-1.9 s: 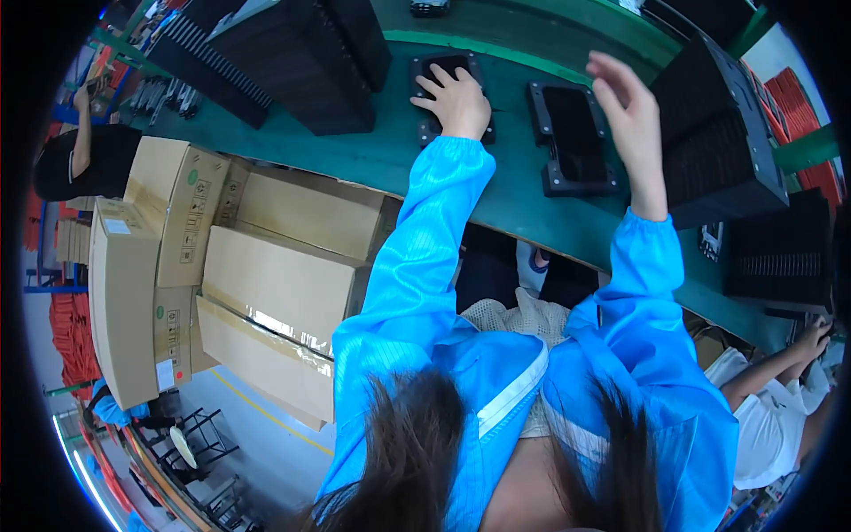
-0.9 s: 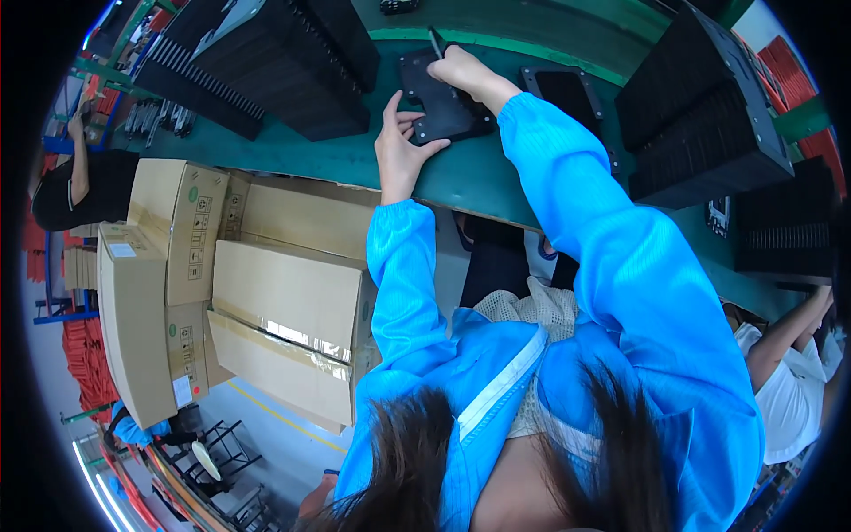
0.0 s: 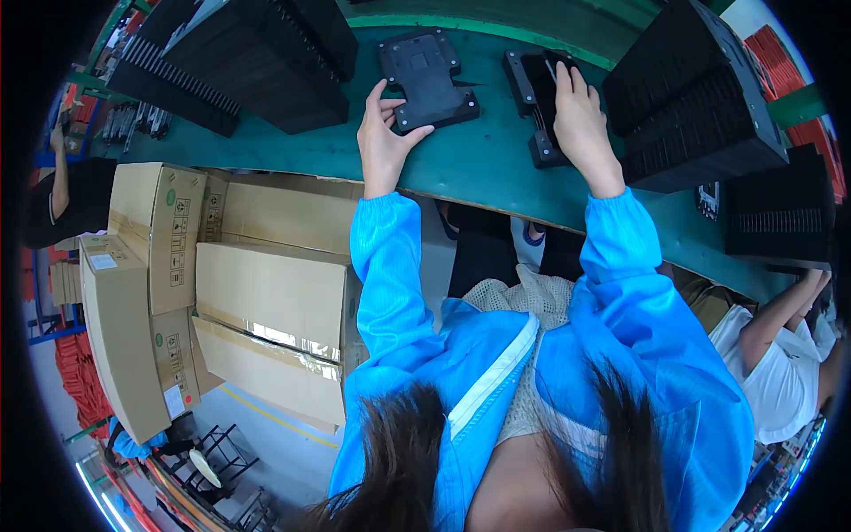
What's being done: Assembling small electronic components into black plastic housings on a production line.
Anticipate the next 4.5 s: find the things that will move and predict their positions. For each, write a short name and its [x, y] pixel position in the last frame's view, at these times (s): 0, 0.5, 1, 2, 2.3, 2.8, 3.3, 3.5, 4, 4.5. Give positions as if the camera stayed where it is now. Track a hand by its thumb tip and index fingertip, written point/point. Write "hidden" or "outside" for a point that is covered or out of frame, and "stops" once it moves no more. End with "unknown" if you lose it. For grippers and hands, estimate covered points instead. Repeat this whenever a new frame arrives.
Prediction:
phone screen assembly with metal back: [561, 96] [549, 96] [556, 94] [583, 166] [673, 287] [709, 185] [699, 186] hidden hidden hidden
phone screen assembly with metal back: [543, 96] [548, 97] [552, 97] [594, 160] [682, 279] [713, 182] [701, 183] [689, 184] [711, 195] [711, 195]
left hand: [431, 128]/[385, 83] [526, 157]/[505, 114] [551, 170]/[532, 139] [554, 166]/[537, 133] [535, 164]/[513, 133] [533, 168]/[511, 136] [528, 164]/[508, 134] [528, 166]/[507, 136] [538, 171]/[525, 135] [538, 172]/[525, 141]
right hand: [561, 110]/[563, 66] [535, 112]/[546, 65] [548, 105]/[552, 56] [615, 158]/[602, 106] [705, 297]/[697, 242] [722, 192]/[728, 167] [712, 177]/[724, 161] [694, 167]/[716, 158] [748, 191]/[749, 184] [546, 174]/[532, 131]

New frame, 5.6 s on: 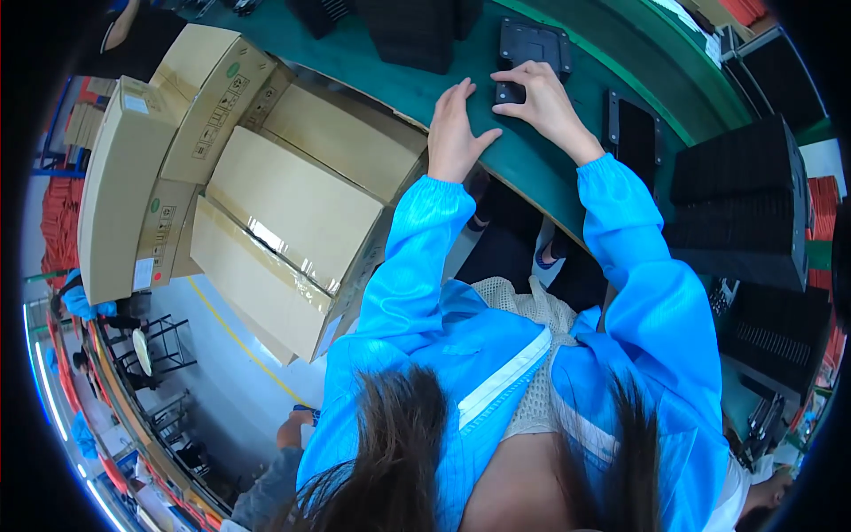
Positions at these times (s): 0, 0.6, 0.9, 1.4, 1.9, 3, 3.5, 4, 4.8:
black plastic fixture tray: hidden [529, 75] [529, 71] [537, 68] [541, 69] outside outside hidden hidden
black plastic fixture tray: [532, 64] [536, 67] [538, 65] [549, 65] [552, 65] outside outside outside outside
left hand: [492, 129]/[470, 83] [511, 117]/[493, 73] [516, 115]/[499, 77] [543, 120]/[529, 85] [547, 123]/[535, 85] [513, 114]/[503, 92] [506, 100]/[501, 89] [504, 105]/[502, 96] [504, 105]/[504, 98]
right hand: [501, 110]/[498, 78] [509, 116]/[503, 80] [513, 115]/[509, 75] [533, 117]/[533, 77] [541, 120]/[540, 78] unknown

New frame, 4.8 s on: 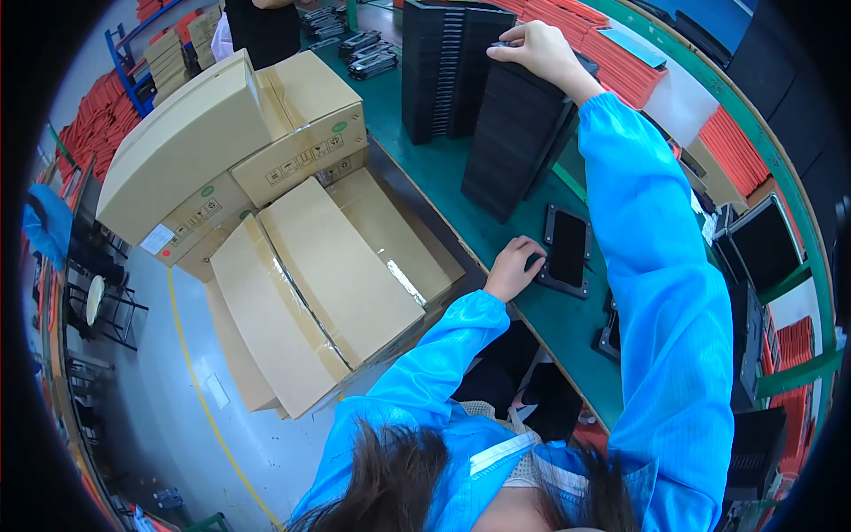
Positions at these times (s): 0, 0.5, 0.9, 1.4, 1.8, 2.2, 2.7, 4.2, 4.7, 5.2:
phone screen assembly with metal back: [568, 249] [568, 249] [568, 249] [568, 249] [568, 249] [568, 249] [568, 249] [568, 245] [596, 245] [651, 305]
left hand: [541, 261]/[543, 255] [542, 262]/[543, 256] [554, 203]/[568, 199] [499, 42]/[505, 46] [509, 43]/[514, 45] [509, 41]/[514, 46] [518, 46]/[516, 28] [550, 292]/[552, 247] [549, 291]/[553, 247] [586, 327]/[595, 293]
right hand: [492, 46]/[508, 35] [481, 55]/[498, 44] [504, 49]/[501, 36] [558, 53]/[570, 50] [582, 60]/[583, 57] [581, 57]/[583, 57] [603, 71]/[601, 68] [546, 257]/[572, 229] [590, 244]/[590, 228] [637, 320]/[653, 286]

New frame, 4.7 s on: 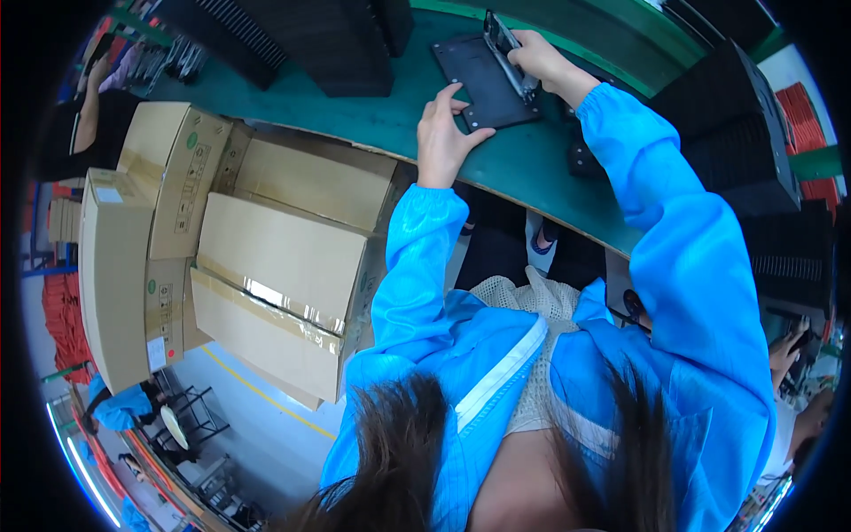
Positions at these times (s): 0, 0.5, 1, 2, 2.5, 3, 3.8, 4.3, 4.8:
phone screen assembly with metal back: [509, 57] [616, 98] [593, 113] [598, 111] [642, 282] [702, 283] hidden hidden hidden
phone screen assembly with metal back: [596, 111] [596, 111] [597, 113] [598, 116] [665, 279] [715, 279] [711, 224] [724, 227] [724, 227]
left hand: [489, 134]/[460, 86] [552, 154]/[538, 111] [576, 176]/[567, 141] [572, 177]/[568, 146] [641, 252]/[644, 219] [716, 268]/[702, 263] [669, 267]/[675, 264] [555, 171]/[555, 134] [555, 181]/[544, 120]
right hand: [507, 59]/[499, 42] [611, 119]/[610, 73] [569, 122]/[590, 86] [596, 133]/[608, 85] [669, 324]/[657, 261] [688, 307]/[730, 280] [709, 199]/[732, 193] [716, 254]/[712, 244] [566, 186]/[561, 145]

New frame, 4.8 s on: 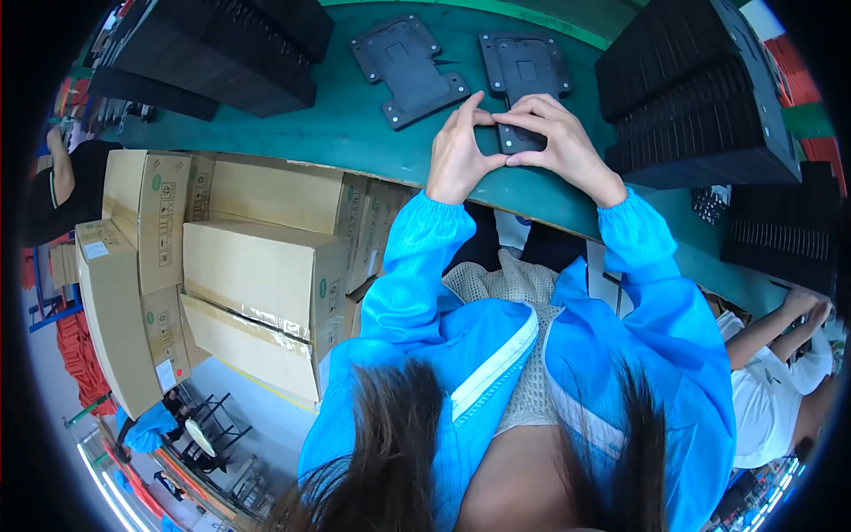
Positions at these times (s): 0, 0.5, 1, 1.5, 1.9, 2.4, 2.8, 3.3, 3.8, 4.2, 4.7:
phone screen assembly with metal back: hidden [502, 82] [502, 82] [502, 82] [519, 78] [533, 72] [567, 63] [652, 75] [686, 287] [729, 179] [721, 177]
black plastic fixture tray: [529, 90] [532, 67] [402, 65] [410, 66] stops
left hand: [505, 158]/[482, 95] [512, 158]/[491, 94] [421, 161]/[415, 147] [471, 159]/[463, 138] [518, 159]/[496, 106] [521, 160]/[505, 127] [512, 155]/[497, 120] [504, 156]/[492, 123] [495, 138]/[488, 121] unknown
right hand: [514, 164]/[502, 120] [520, 132]/[513, 85] [417, 120]/[388, 94] [463, 105]/[452, 58] [505, 108]/[536, 61] [521, 89]/[531, 55] [544, 79]/[539, 48] [543, 81]/[548, 27] [672, 293]/[677, 255] [731, 180]/[741, 164] [706, 153]/[732, 153]

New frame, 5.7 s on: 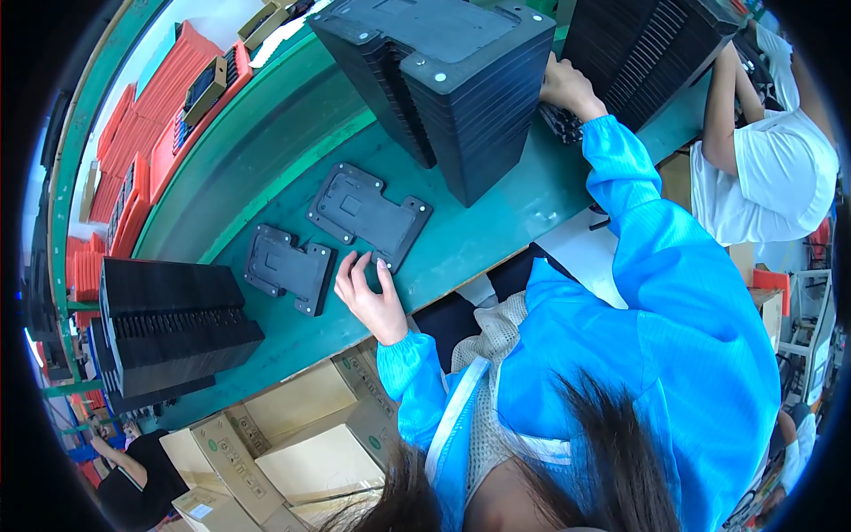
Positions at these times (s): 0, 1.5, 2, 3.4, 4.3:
black plastic fixture tray: [289, 267] [289, 267] [289, 267] [292, 244] [301, 82]
black plastic fixture tray: [370, 217] [370, 217] [370, 217] [291, 227] [323, 43]
black plastic fixture tray: hidden hidden hidden [299, 247] [315, 96]
left hand: [381, 264]/[369, 257] [375, 272]/[368, 262] [413, 258]/[379, 244] [288, 257]/[266, 270] [293, 116]/[151, 133]
right hand: [531, 93]/[544, 50] [435, 29]/outside [591, 130]/[580, 115] [293, 227]/[290, 202] outside

